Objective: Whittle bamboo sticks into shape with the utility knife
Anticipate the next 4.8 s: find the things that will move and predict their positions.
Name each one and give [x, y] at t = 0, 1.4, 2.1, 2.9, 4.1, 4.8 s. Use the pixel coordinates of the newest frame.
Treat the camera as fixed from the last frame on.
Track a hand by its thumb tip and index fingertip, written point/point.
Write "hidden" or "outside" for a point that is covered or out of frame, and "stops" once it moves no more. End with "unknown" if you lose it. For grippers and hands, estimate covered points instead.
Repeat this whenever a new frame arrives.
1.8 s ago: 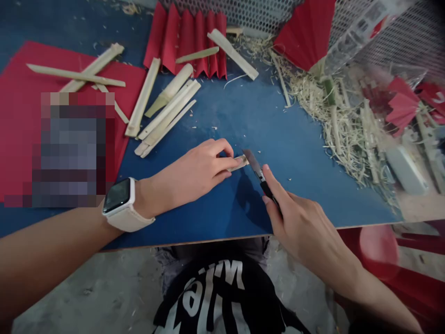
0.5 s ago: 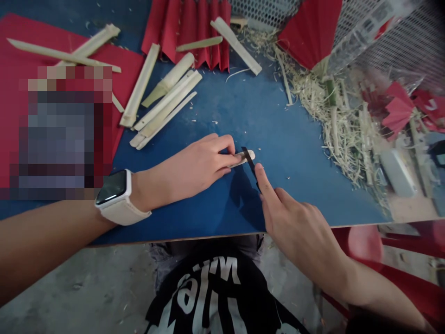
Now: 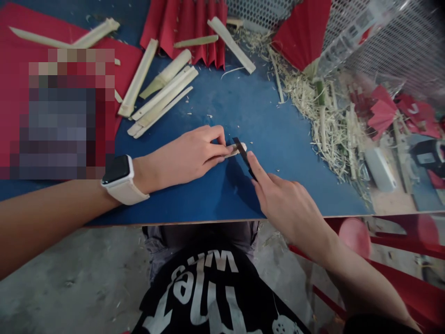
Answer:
utility knife: [250, 170] [249, 169] [247, 166] [246, 164] [251, 181] [256, 179]
left hand: [226, 156]/[235, 156] [228, 161]/[236, 156] [225, 157]/[231, 158] stops
right hand: [267, 188]/[246, 155] [261, 186]/[248, 152] [260, 182]/[246, 149] [261, 182]/[245, 148] [270, 208]/[252, 172] [265, 195]/[256, 164]

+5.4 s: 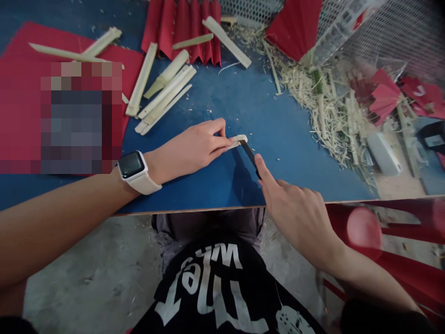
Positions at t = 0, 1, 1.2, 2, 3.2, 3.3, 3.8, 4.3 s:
right hand: [277, 190]/[259, 157] [280, 194]/[257, 162] [270, 188]/[261, 160] [266, 184]/[257, 156] [286, 192]/[258, 159] stops

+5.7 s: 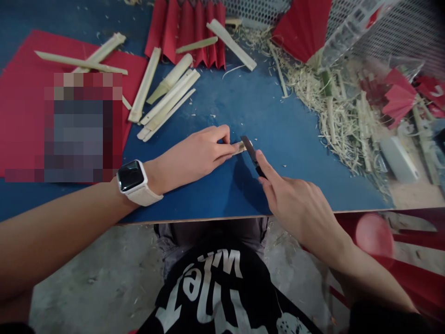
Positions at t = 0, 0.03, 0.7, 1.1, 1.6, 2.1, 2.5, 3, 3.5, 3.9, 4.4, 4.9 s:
right hand: [265, 181]/[257, 153] [265, 181]/[257, 153] [265, 182]/[255, 154] [268, 174]/[250, 145] [264, 181]/[252, 151] [267, 177]/[250, 146] [267, 180]/[251, 148] [273, 187]/[252, 153] [270, 185]/[251, 150] [270, 181]/[252, 148] [266, 178]/[251, 144] [268, 178]/[252, 144]

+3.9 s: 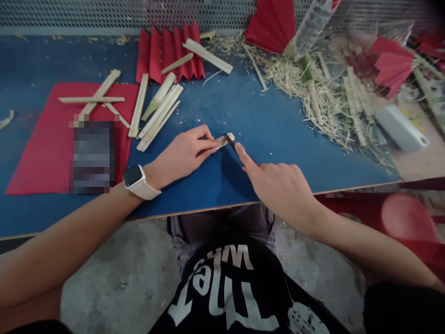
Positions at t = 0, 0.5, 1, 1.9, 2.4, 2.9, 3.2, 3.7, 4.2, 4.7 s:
utility knife: [243, 161] [240, 158] [240, 157] [240, 157] [244, 163] [242, 159] [249, 170] [248, 162] [249, 163] [251, 166]
right hand: [258, 170]/[237, 142] [253, 167]/[235, 138] [255, 167]/[236, 139] [260, 169]/[236, 139] [267, 179]/[239, 149] [263, 173]/[237, 143] [277, 187]/[246, 154] [267, 175]/[244, 145] [268, 177]/[244, 149] [278, 182]/[245, 153]

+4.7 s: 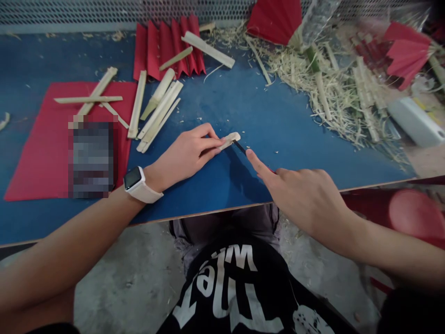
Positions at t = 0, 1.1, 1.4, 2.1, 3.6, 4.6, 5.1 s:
right hand: [285, 183]/[249, 152] [272, 176]/[250, 148] [282, 178]/[250, 150] [283, 181]/[250, 154] [271, 178]/[252, 148] [272, 177]/[252, 148] [284, 184]/[251, 152]

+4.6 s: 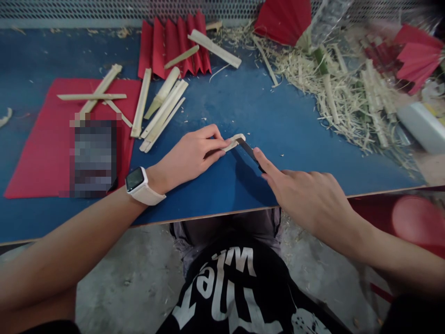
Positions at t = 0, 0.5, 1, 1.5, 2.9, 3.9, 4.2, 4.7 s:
utility knife: [261, 166] [260, 168] [257, 169] [261, 168] [255, 156] [250, 157] stops
right hand: [277, 180]/[256, 150] [289, 188]/[256, 154] [293, 189]/[251, 158] [294, 190]/[255, 158] [262, 166]/[250, 137] [257, 170]/[245, 142] stops

